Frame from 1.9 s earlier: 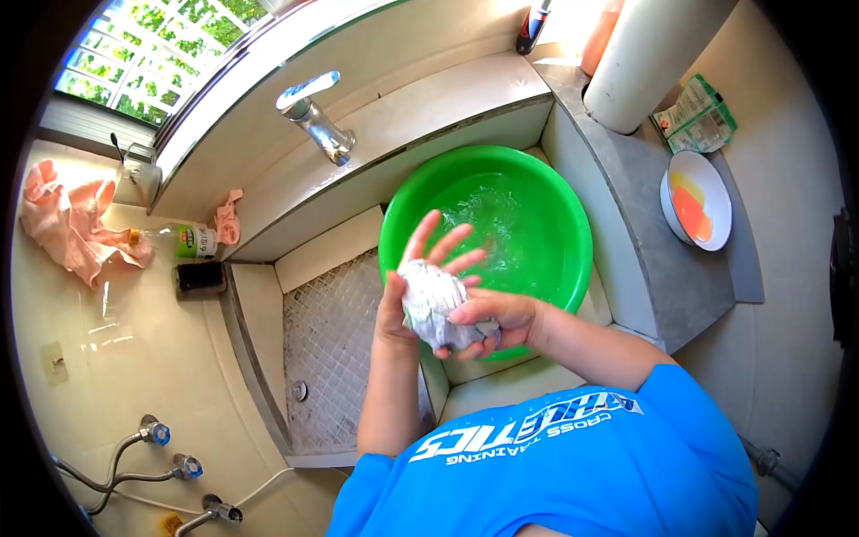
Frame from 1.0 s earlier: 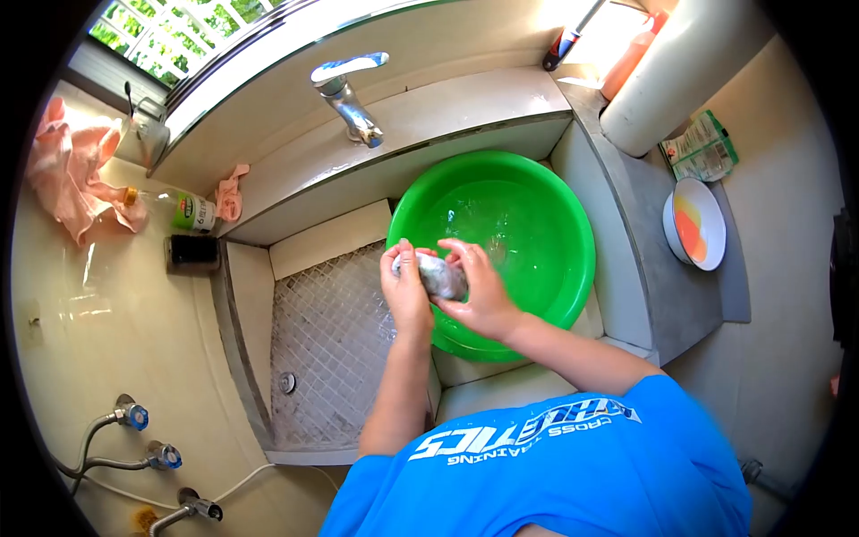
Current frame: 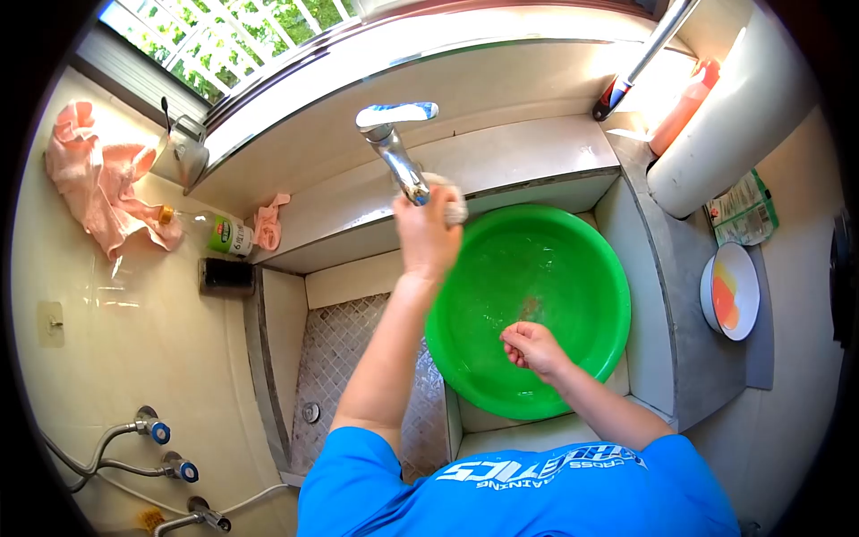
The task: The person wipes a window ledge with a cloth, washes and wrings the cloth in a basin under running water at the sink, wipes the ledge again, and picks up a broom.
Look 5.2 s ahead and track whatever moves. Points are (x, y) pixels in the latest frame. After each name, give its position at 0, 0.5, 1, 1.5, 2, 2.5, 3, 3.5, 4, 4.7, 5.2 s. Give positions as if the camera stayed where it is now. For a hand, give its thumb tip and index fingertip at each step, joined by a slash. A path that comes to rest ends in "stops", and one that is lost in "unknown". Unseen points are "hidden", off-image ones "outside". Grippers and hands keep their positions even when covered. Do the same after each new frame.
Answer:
white cloth: (444, 200) (579, 146) (546, 175) (687, 364) (735, 366) (737, 367) (732, 379) (732, 379) (732, 379) hidden hidden
left hand: (446, 221)/(448, 200) (594, 166)/(603, 146) (538, 204)/(556, 195) (613, 428)/(637, 364) (610, 470)/(633, 436) (620, 464)/(653, 439) (612, 453)/(636, 436) (648, 494)/(657, 479) (656, 515)/(662, 516) outside outside
right hand: (502, 333)/(503, 339) (536, 322)/(534, 329) (551, 315)/(547, 322) (692, 392)/(688, 364) (717, 377)/(744, 374) (716, 381)/(746, 376) (594, 522)/(596, 518) outside outside outside outside

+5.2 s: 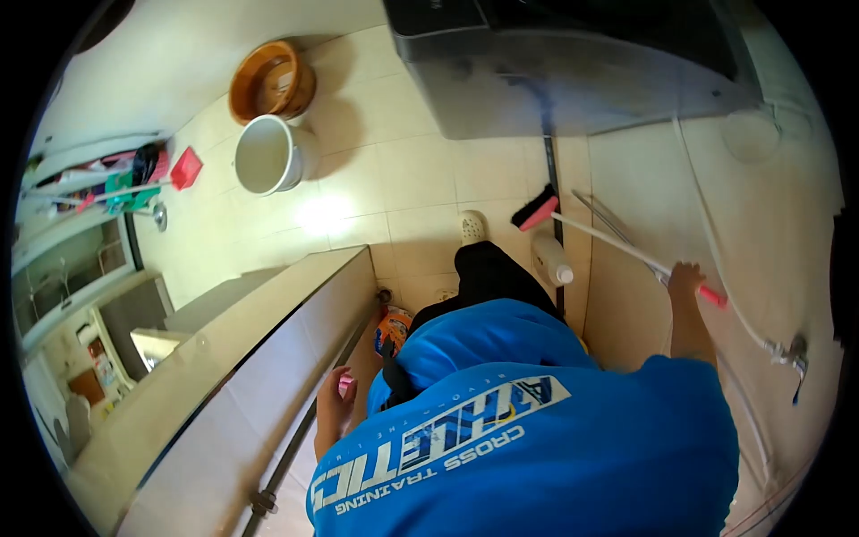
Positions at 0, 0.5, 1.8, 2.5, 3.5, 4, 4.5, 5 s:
pink broom with white handle: (607, 240) (563, 222) (187, 189) (174, 173) (152, 213) (145, 211) (133, 198) (103, 217)
left hand: (352, 382)/(346, 370) (355, 343)/(348, 332) (235, 308)/(237, 308) (249, 319)/(251, 320) (239, 307)/(244, 310) (201, 294)/(205, 297) (159, 293)/(162, 296) (96, 276)/(97, 276)
right hand: (675, 277)/(679, 272) (646, 257)/(654, 250) (224, 139)/(236, 129) (198, 122)/(207, 112) (154, 180)/(156, 175) (150, 175)/(153, 169) (139, 164)/(144, 154) (96, 183)/(98, 176)

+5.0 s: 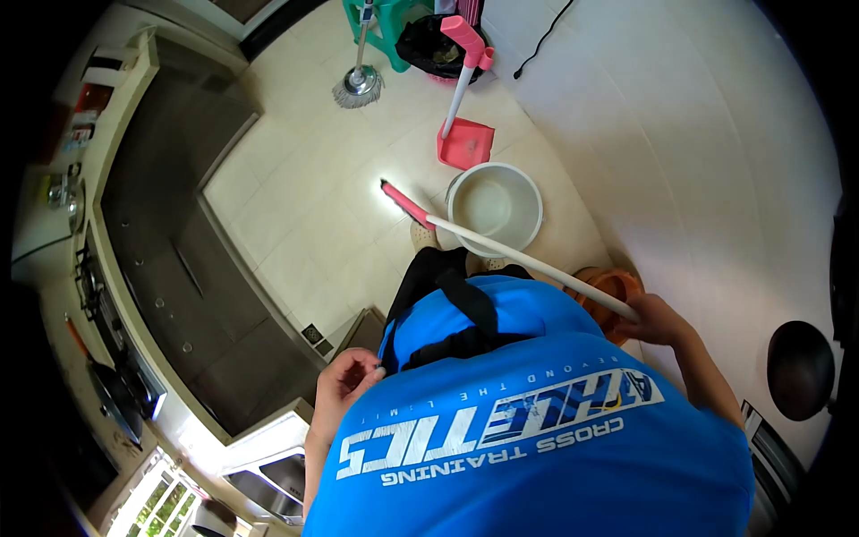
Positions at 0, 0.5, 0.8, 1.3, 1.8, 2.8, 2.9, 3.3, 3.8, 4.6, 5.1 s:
pink broom with white handle: (497, 247) (457, 188) (496, 209) (441, 132) (362, 211) (434, 191) (451, 193) (484, 219) (507, 248) (571, 302) (565, 283)
left hand: (379, 370)/(376, 366) (360, 328)/(376, 295) (380, 340)/(395, 303) (371, 384)/(382, 350) (369, 415)/(378, 386) (349, 298)/(342, 288) (353, 289)/(347, 279) (325, 248)/(320, 239) (339, 241)/(335, 230) (399, 297)/(391, 283) (454, 99)/(451, 107)
right hand: (621, 329)/(627, 319) (570, 367)/(571, 347) (586, 359)/(584, 344) (572, 312)/(571, 282) (542, 309)/(531, 286) (561, 286)/(563, 278) (581, 288)/(583, 279) (580, 328)/(587, 323) (570, 348)/(572, 344) (603, 391)/(607, 386) (593, 386)/(600, 380)

